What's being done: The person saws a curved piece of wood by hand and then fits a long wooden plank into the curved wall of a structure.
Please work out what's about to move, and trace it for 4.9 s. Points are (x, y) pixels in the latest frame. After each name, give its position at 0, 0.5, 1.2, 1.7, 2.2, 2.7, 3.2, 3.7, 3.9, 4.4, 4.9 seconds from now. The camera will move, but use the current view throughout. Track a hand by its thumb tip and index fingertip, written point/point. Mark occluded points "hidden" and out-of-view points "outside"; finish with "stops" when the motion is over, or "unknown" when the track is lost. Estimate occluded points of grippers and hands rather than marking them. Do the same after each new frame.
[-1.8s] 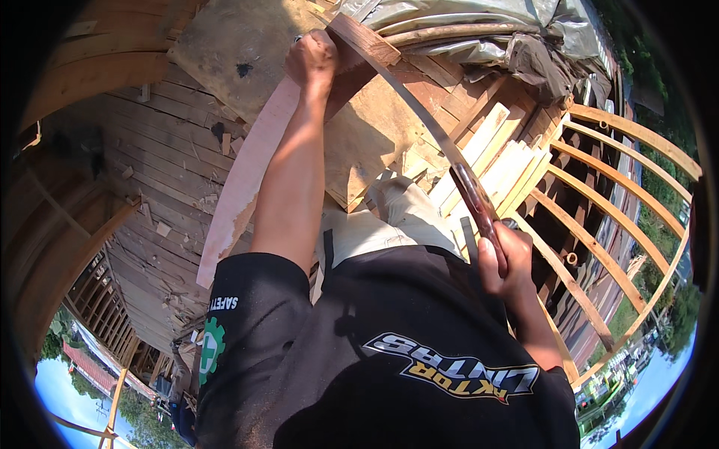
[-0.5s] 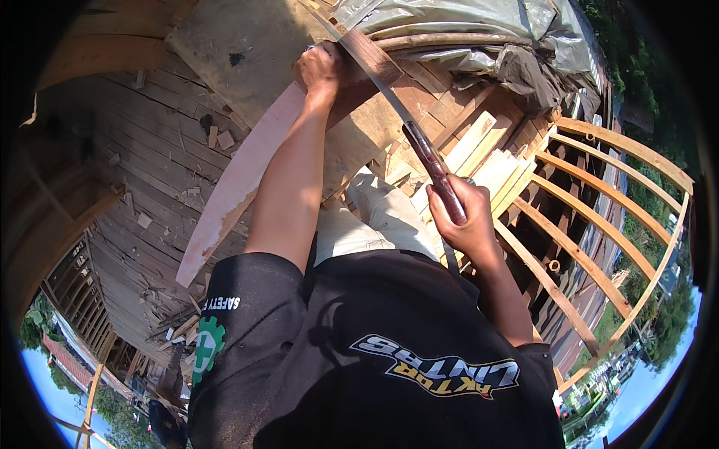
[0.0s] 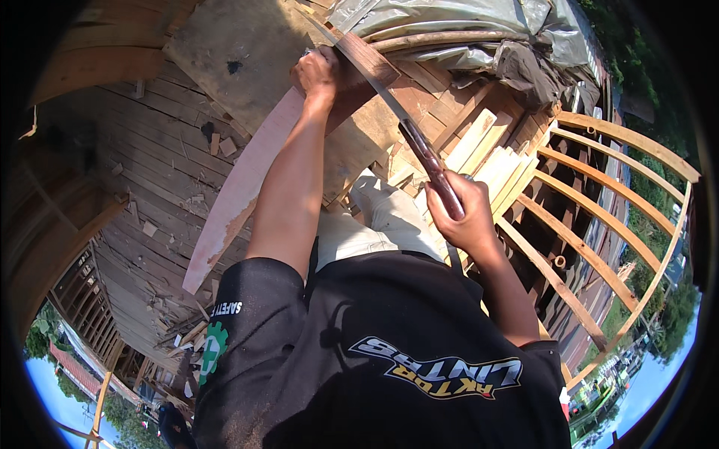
hand saw with dark wooden handle: (393, 103) (413, 130) (440, 163) (426, 138) (420, 130) (405, 110) (406, 123) (412, 121) (452, 189) (432, 149) (473, 150)
long tapered pink wooden plank: (247, 171) (247, 172) (246, 172) (249, 173) (247, 175) (251, 174) (278, 177) (274, 178) (276, 178) (272, 183) (295, 166)
left hand: (322, 46)/(321, 58) (325, 52)/(324, 63) (324, 52)/(319, 60) (323, 53)/(323, 59) (327, 50)/(324, 58) (324, 51)/(322, 57) (351, 71)/(353, 81) (356, 70)/(357, 81) (351, 70)/(353, 80) (359, 75)/(359, 85) (388, 54)/(387, 68)
right hand: (430, 192)/(439, 197) (452, 227)/(462, 235) (473, 267)/(479, 273) (461, 237)/(468, 245) (460, 229)/(468, 235) (447, 205)/(453, 210) (445, 222)/(455, 230) (450, 223)/(456, 228) (480, 295)/(487, 303) (460, 257)/(469, 263) (498, 257)/(509, 267)

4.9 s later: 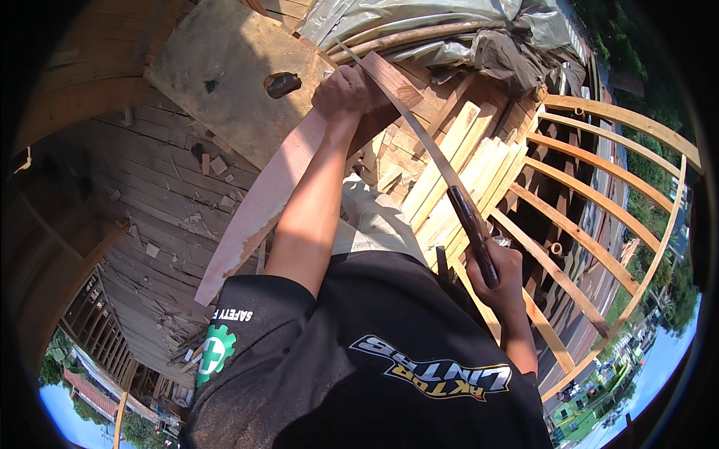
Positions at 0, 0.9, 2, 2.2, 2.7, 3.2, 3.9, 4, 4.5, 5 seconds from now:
hand saw with dark wooden handle: (436, 154) (443, 182) (458, 161) (426, 162) (424, 151) (402, 154) (193, 160) (196, 152) (183, 162) (115, 396)
long tapered pink wooden plank: (272, 189) (272, 190) (276, 197) (271, 198) (260, 219) (255, 221) (91, 262) (71, 280) (66, 364) (108, 332)
left hand: (345, 67)/(348, 80) (338, 82)/(343, 93) (341, 80)/(338, 85) (339, 86)/(329, 82) (307, 153)/(281, 141) (300, 156)/(276, 154) (69, 241)/(71, 238) (49, 271)/(52, 265) unknown
right hand: (471, 260)/(483, 268) (484, 281)/(490, 286) (474, 219)/(478, 230) (456, 214)/(460, 224) (459, 182)/(464, 192) (443, 171)/(450, 181) (285, 178)/(294, 173) (288, 182)/(287, 171) (270, 186)/(266, 161) (135, 321)/(123, 294)

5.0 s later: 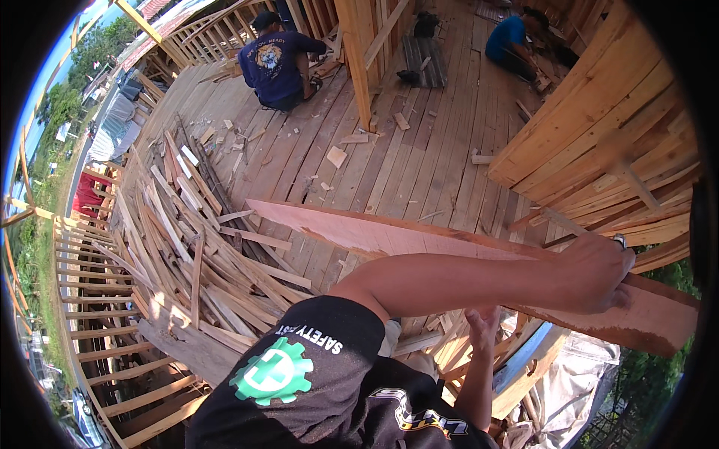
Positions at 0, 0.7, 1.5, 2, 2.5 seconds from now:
long tapered pink wooden plank: (466, 249) (443, 219) (401, 119) (289, 94) outside
left hand: (618, 309)/(609, 276) (452, 275)/(454, 243) (334, 250)/(327, 250) (256, 151)/(255, 152) (259, 98)/(266, 105)
right hand: (468, 308)/(481, 284) (500, 250)/(497, 242) (484, 102)/(498, 108) outside outside

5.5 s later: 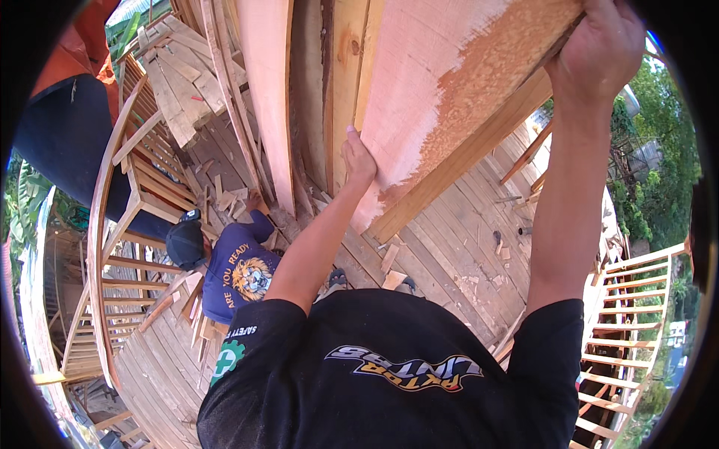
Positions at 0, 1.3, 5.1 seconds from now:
long tapered pink wooden plank: (433, 90) outside (405, 14)
left hand: (346, 129)/(365, 136) (379, 120)/(379, 133) (358, 113)/(354, 108)

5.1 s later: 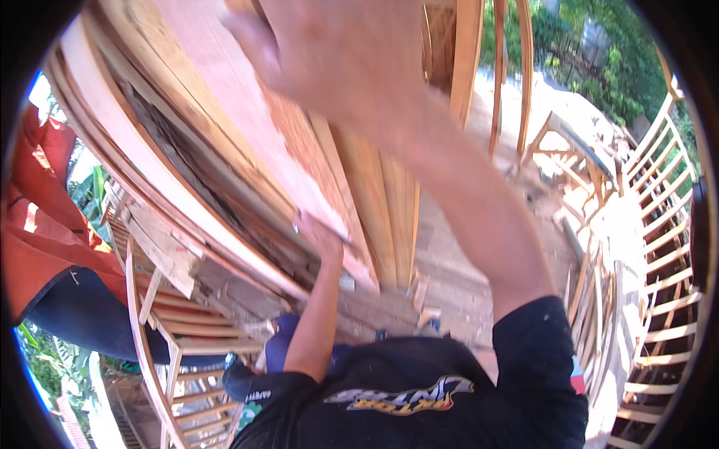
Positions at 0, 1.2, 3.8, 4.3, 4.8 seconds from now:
long tapered pink wooden plank: (264, 123) outside (265, 164) (262, 157) (270, 126)
left hand: (302, 214)/(301, 207) (370, 224)/(307, 197) (354, 235)/(292, 206) (355, 233)/(298, 203) (365, 233)/(308, 204)
right hand: (259, 15)/outside (273, 29)/outside unknown

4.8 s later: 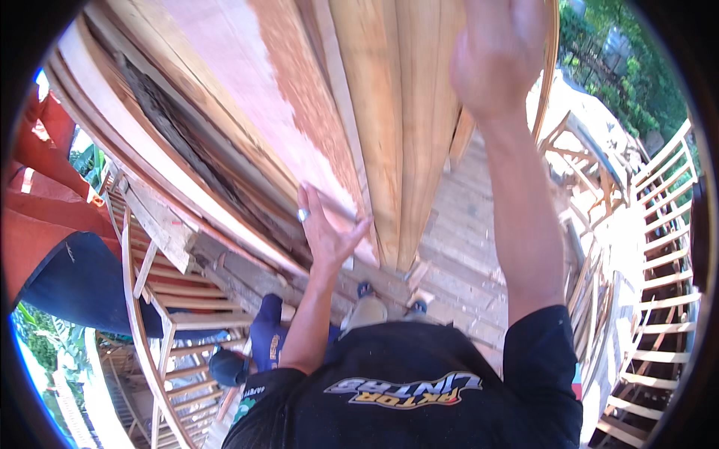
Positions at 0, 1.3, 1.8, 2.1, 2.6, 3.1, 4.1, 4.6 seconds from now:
long tapered pink wooden plank: (275, 101) outside outside outside outside outside outside outside
left hand: (369, 221)/(311, 187) (379, 213)/(323, 176) (378, 216)/(318, 177) (376, 215)/(318, 178) (372, 213)/(316, 177) (374, 212)/(312, 177) (373, 210)/(311, 178) (338, 198)/(302, 162)

